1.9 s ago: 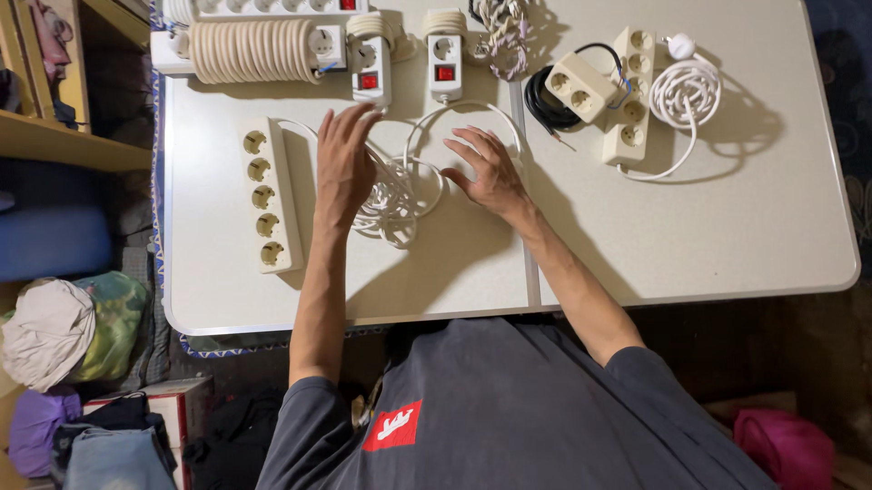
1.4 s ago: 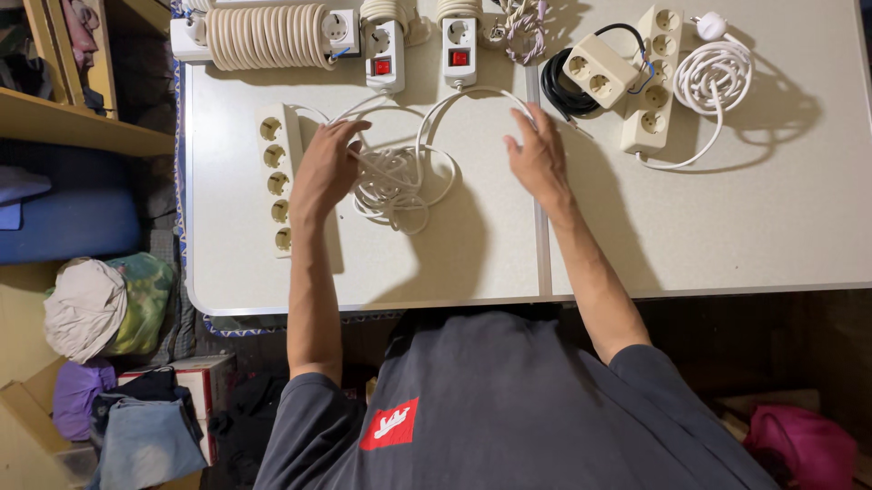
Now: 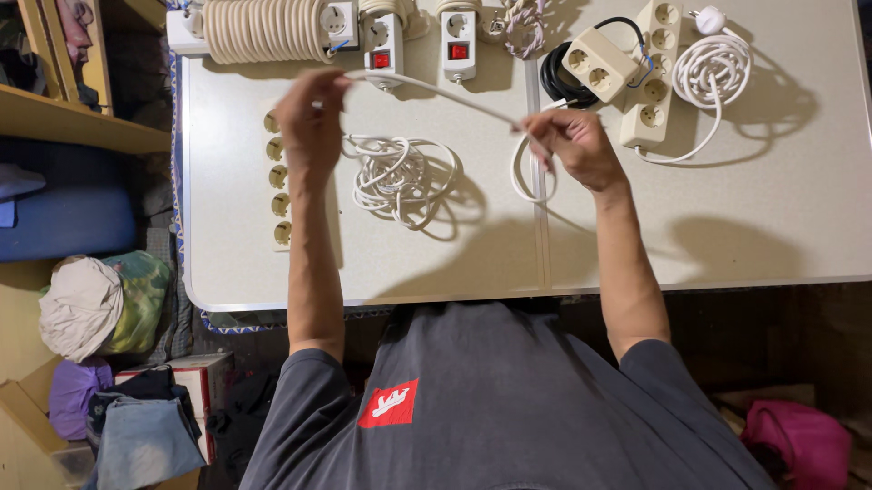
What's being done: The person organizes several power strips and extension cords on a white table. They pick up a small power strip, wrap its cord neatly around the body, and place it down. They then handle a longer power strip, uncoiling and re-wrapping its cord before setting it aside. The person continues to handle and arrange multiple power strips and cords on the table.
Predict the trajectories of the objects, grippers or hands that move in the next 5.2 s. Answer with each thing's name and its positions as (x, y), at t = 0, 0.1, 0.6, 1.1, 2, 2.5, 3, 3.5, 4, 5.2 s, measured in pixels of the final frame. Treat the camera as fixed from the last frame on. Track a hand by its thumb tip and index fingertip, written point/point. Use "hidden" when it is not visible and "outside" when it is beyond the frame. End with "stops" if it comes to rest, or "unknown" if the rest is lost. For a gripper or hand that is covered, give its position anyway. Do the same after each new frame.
tangled white power cord: (395, 177) (399, 176) (386, 162) (427, 182) (415, 190) (372, 178) (390, 178) (440, 187) (447, 193) (441, 174)
left hand: (344, 77)/(343, 72) (314, 64)/(312, 62) (480, 179)/(484, 141) (454, 139)/(450, 127) (441, 130)/(439, 120) (482, 177)/(483, 168) (531, 198)/(529, 188) (458, 126)/(455, 128) (508, 139)/(492, 139) (444, 131)/(448, 122)
right hand: (532, 130)/(519, 133) (530, 155)/(515, 160) (502, 183)/(493, 176) (537, 174)/(522, 187) (548, 145)/(536, 122) (580, 196)/(566, 213) (562, 196)/(574, 167) (650, 143)/(638, 143) (607, 160)/(599, 152) (547, 73)/(528, 74)

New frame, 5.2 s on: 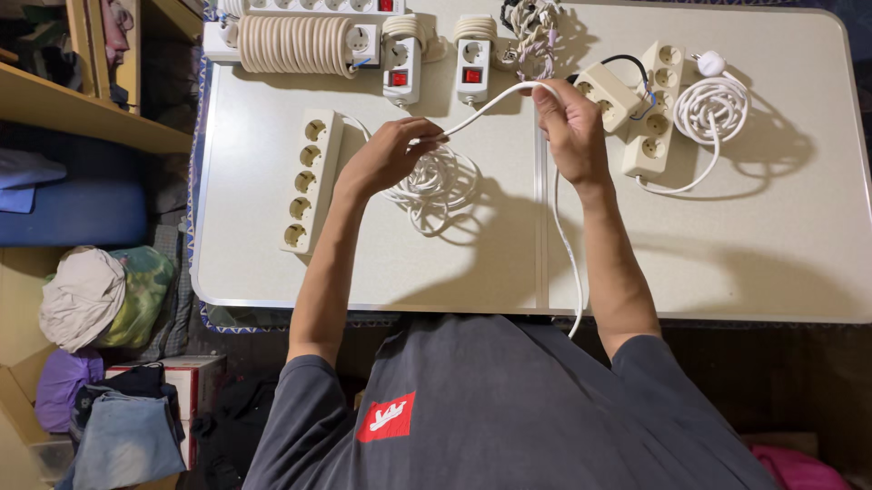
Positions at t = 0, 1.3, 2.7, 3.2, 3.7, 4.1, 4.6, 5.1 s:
tangled white power cord: (433, 184) (443, 130) (444, 128) (438, 132) (449, 140) (445, 142) (438, 135) (436, 127)
left hand: (438, 144)/(443, 135) (416, 104)/(418, 93) (462, 205)/(464, 194) (451, 177)/(456, 173) (445, 135)/(456, 126) (440, 137)/(442, 122) (486, 171)/(492, 164) (470, 161)/(472, 167)
right hand: (536, 93)/(519, 93) (440, 169)/(432, 167) (491, 213)/(493, 205) (524, 181)/(522, 174) (533, 185)/(520, 186) (494, 211)/(477, 196) (575, 134)/(563, 110) (534, 145)/(536, 140)

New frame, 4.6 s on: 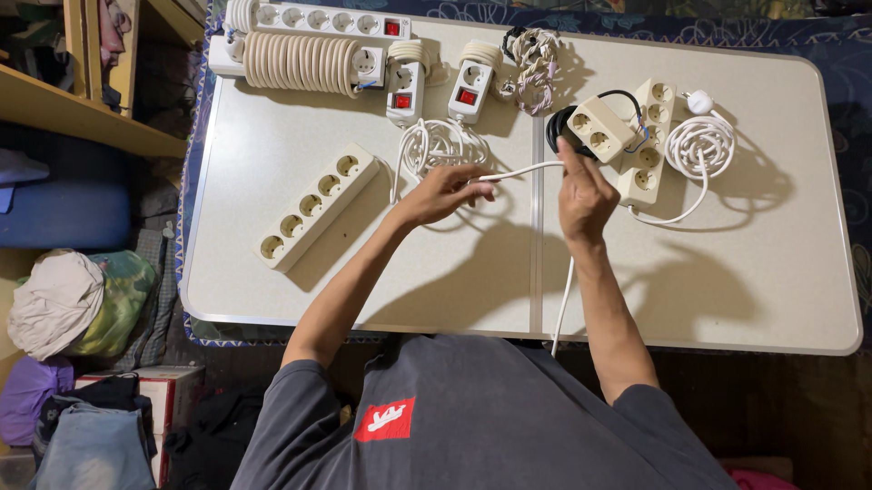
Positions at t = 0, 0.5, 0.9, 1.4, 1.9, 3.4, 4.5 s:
tangled white power cord: (443, 152) (442, 145) (442, 144) (437, 143) (437, 146) (424, 138) (432, 143)
left hand: (489, 190)/(494, 183) (473, 180)/(474, 185) (488, 183)/(495, 181) (436, 182)/(455, 182) (459, 189)/(455, 184) (387, 129)/(404, 144) (411, 173)/(410, 162)
right hand: (576, 159)/(566, 137) (536, 168)/(538, 163) (490, 187)/(492, 163) (492, 184)/(495, 174) (482, 194)/(478, 192) (482, 180)/(479, 145) (624, 115)/(611, 97)

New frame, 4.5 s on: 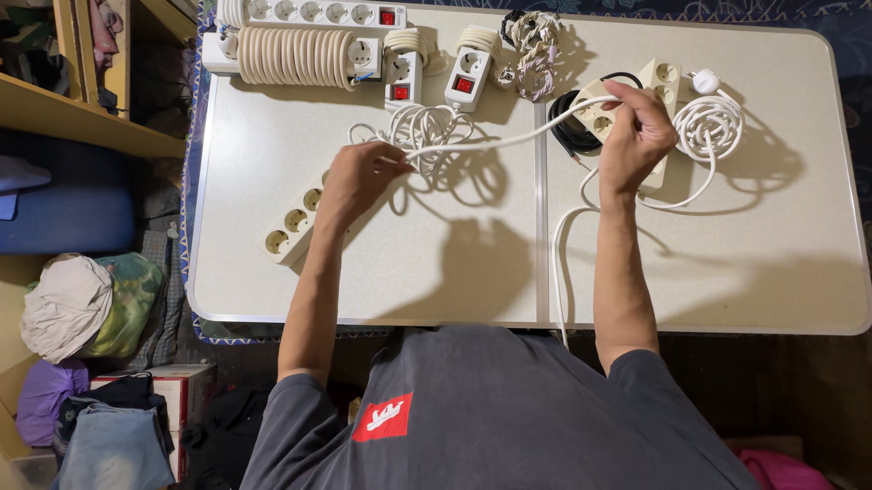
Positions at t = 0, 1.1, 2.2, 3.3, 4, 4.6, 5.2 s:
tangled white power cord: (429, 139) (422, 162) (411, 144) (432, 138) (435, 157) stops
left hand: (409, 171)/(408, 159) (393, 94)/(405, 75) (481, 177)/(490, 168) (460, 143)/(463, 129) (408, 112)/(411, 100) (458, 124)/(444, 72) (463, 108)/(464, 100)
right hand: (625, 103)/(611, 85) (544, 185)/(540, 189) (486, 189)/(485, 157) (567, 132)/(575, 124) (568, 135)/(592, 117) (554, 119)/(560, 101) (571, 129)/(569, 114)

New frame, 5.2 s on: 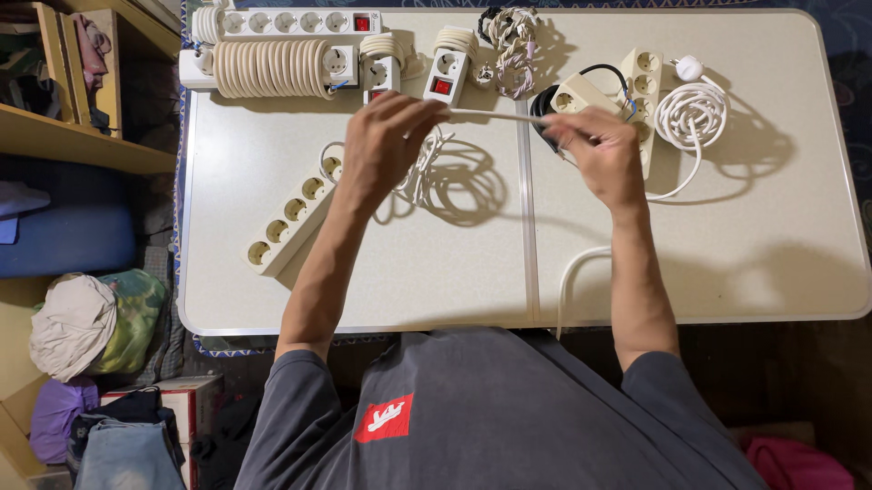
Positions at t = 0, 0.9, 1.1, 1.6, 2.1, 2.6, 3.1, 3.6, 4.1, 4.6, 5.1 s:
tangled white power cord: (422, 163) (421, 139) (430, 156) (436, 149) (430, 145) (431, 147) (431, 147) (437, 146) (434, 135) (399, 134) (399, 153)
cream five-socket power strip: (302, 211) (302, 211) (302, 211) (302, 211) (302, 211) (302, 211) (302, 211) (302, 211) (302, 211) (299, 204) (286, 182)
left hand: (442, 117)/(442, 109) (454, 158)/(462, 147) (426, 156)/(439, 139) (403, 152)/(401, 117) (404, 127)/(403, 121) (399, 131)/(389, 102) (411, 165)/(387, 143) (445, 178)/(424, 153) (466, 185)/(433, 139) (392, 140)/(383, 109) (394, 165)/(381, 130)
right hand: (551, 131)/(548, 117) (504, 141)/(499, 109) (468, 148)/(468, 139) (517, 110)/(515, 107) (471, 195)/(467, 186) (439, 217)/(434, 218) (435, 192)/(442, 181) (449, 204)/(449, 186) (466, 179)/(450, 154) (415, 199)/(438, 171) (474, 101)/(470, 98)

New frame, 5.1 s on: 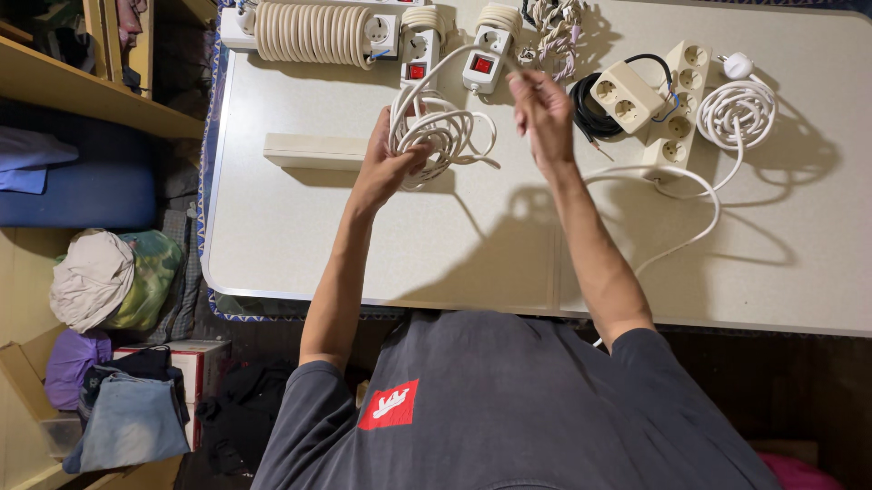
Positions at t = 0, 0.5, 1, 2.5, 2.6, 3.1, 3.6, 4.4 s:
tangled white power cord: (433, 133) (402, 101) (416, 108) (358, 93) (355, 96) (272, 114) (344, 106) (399, 123)
cream five-socket power strip: (324, 151) (324, 151) (317, 146) (306, 144) (306, 144) (304, 157) (292, 180) (317, 192)
left hand: (429, 145)/(418, 108) (348, 105)/(383, 71) (382, 115)/(394, 76) (355, 109)/(348, 86) (359, 110)/(347, 90) (288, 118)/(266, 112) (363, 137)/(349, 118) (421, 168)/(399, 145)
right hand: (514, 87)/(510, 84) (513, 180)/(515, 180) (514, 146)/(511, 108) (572, 101)/(575, 104) (576, 104)/(578, 108) (505, 137)/(496, 130) (467, 126)/(462, 140) (518, 100)/(516, 82)

